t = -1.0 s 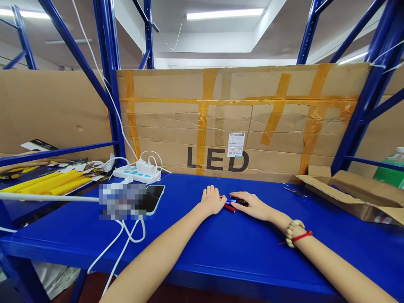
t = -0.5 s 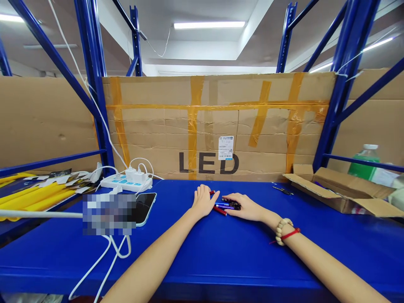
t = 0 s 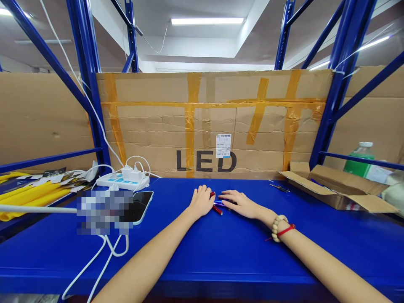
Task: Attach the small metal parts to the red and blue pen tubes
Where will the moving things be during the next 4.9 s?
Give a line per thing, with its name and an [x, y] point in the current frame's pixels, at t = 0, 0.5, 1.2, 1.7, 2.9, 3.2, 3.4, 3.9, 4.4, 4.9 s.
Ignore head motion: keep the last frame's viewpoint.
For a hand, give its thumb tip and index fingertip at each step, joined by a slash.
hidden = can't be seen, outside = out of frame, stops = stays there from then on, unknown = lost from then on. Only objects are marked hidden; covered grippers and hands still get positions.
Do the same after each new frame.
left hand: [214, 193]/[211, 197] [216, 195]/[214, 198] [217, 191]/[214, 194] [217, 191]/[214, 195] [219, 192]/[217, 193] stops

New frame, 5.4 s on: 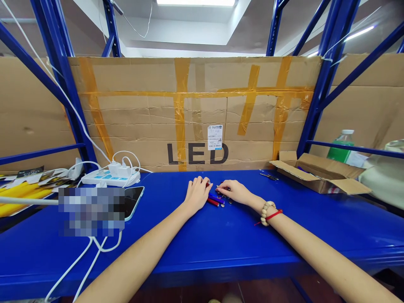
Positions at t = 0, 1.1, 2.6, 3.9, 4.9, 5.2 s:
right hand: [218, 189]/[217, 193] [220, 194]/[220, 195] [221, 192]/[222, 195] [220, 191]/[219, 194] [215, 182]/[211, 182] [212, 185]/[210, 186]

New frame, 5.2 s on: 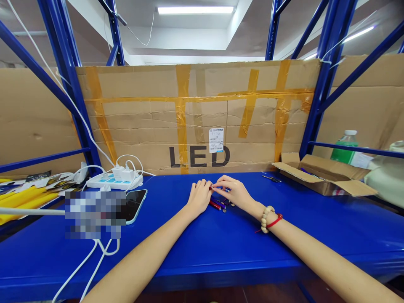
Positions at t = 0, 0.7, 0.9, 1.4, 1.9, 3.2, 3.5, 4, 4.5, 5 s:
right hand: [214, 188]/[212, 189] [215, 191]/[213, 188] [215, 192]/[214, 184] [218, 193]/[218, 192] [220, 194]/[221, 196] [214, 190]/[212, 189] [218, 185]/[216, 185] [225, 190]/[222, 191] [223, 192]/[222, 193] [223, 194]/[223, 194]

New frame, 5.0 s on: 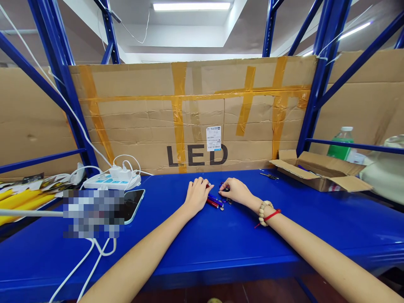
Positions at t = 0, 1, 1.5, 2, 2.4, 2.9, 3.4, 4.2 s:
right hand: [221, 192]/[221, 192] [210, 189]/[205, 185] [226, 178]/[224, 177] [230, 185]/[231, 186] stops

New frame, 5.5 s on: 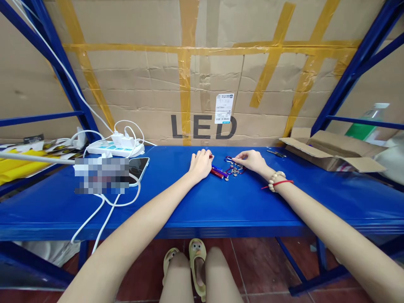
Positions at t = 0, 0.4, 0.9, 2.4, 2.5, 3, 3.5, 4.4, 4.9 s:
right hand: [233, 160]/[236, 161] [235, 158]/[235, 157] [239, 156]/[235, 155] [225, 156]/[226, 158] [225, 157]/[226, 158] [226, 155]/[226, 158] stops

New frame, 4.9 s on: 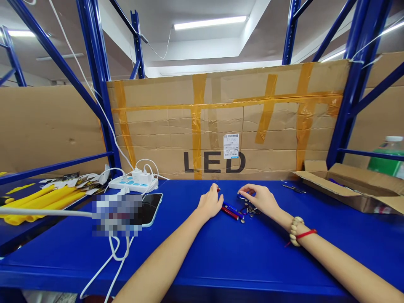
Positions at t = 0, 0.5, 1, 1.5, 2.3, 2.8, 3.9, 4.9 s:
red pen tube: [218, 189] [221, 188] [231, 193] [236, 203] [234, 196] [233, 191] [211, 187] [213, 188]
left hand: [222, 194]/[220, 191] [225, 189]/[224, 191] [231, 195]/[233, 194] [235, 204]/[235, 205] [228, 200]/[235, 196] [234, 193]/[238, 189] [213, 185]/[215, 190] [216, 186]/[217, 191]
right hand: [240, 191]/[240, 193] [239, 187]/[237, 188] [236, 190]/[236, 192] [239, 201]/[243, 205] [237, 197]/[241, 209] [241, 184]/[240, 198] [251, 198]/[249, 200] [249, 200]/[249, 202]

